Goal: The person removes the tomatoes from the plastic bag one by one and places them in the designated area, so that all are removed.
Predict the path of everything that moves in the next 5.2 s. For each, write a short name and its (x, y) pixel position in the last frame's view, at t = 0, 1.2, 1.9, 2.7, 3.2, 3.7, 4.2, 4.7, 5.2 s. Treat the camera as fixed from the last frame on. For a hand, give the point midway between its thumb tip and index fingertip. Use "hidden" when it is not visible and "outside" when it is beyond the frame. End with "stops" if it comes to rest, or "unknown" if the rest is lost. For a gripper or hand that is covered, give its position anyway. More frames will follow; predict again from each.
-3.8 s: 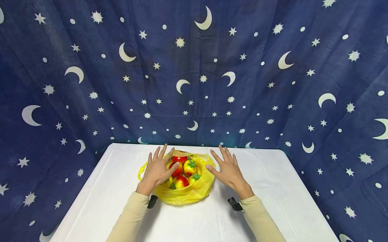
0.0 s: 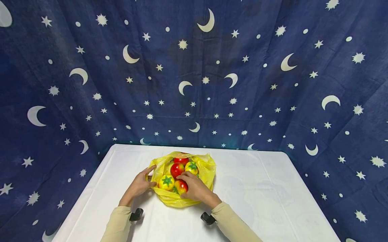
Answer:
yellow-red tomato: (181, 186) (184, 181) (190, 180) (203, 176) (211, 173) (221, 168) (228, 164) (229, 164) (233, 159)
right hand: (179, 189) (182, 182) (189, 181) (203, 177) (212, 173) (223, 167) (230, 163) (232, 163) (235, 159)

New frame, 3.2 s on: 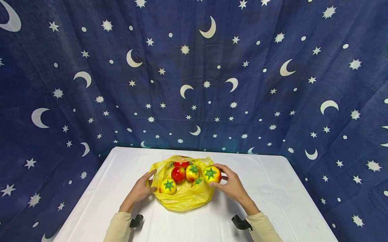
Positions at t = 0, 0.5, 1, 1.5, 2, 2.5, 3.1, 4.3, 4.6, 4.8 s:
yellow-red tomato: (212, 175) (222, 170) (229, 167) (229, 166) (233, 161) (234, 161) (234, 161) stops
right hand: (212, 176) (224, 170) (231, 166) (232, 166) (235, 162) stops

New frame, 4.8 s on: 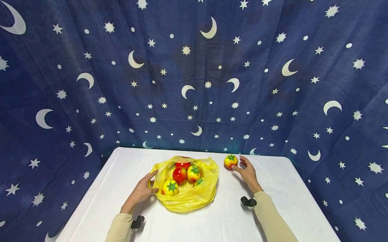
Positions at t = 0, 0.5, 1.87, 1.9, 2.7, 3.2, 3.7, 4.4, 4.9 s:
right hand: (239, 161) (240, 156) (216, 160) (216, 161) (194, 168) (182, 176) (177, 181) (171, 188) (169, 190)

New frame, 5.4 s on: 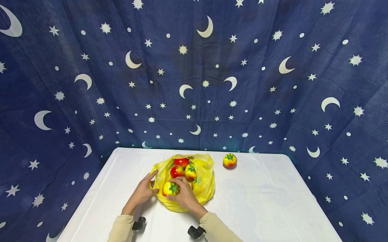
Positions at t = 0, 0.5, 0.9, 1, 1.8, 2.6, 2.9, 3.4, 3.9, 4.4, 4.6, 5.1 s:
yellow-red tomato: (171, 190) (171, 190) (172, 189) (172, 187) (180, 178) (193, 174) (200, 173) (208, 172) (215, 172) (223, 171) (226, 169) (234, 169)
right hand: (168, 190) (169, 190) (169, 188) (170, 187) (179, 177) (193, 174) (200, 173) (209, 172) (215, 171) (223, 169) (227, 168) (235, 167)

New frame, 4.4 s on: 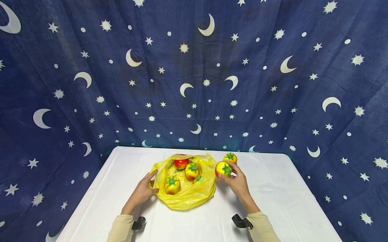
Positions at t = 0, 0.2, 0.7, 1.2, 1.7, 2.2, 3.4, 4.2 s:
yellow-red tomato: (223, 170) (227, 169) (235, 169) (241, 166) (246, 165) stops
right hand: (224, 169) (227, 168) (235, 167) (242, 165) (248, 163) stops

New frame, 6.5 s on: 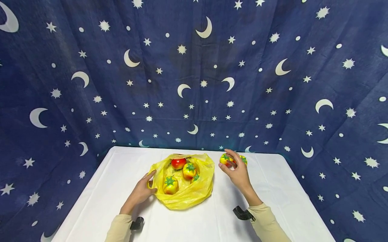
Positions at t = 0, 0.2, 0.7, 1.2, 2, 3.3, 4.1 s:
right hand: (224, 158) (218, 159) (207, 162) (203, 164) (197, 167) (176, 178) (173, 182)

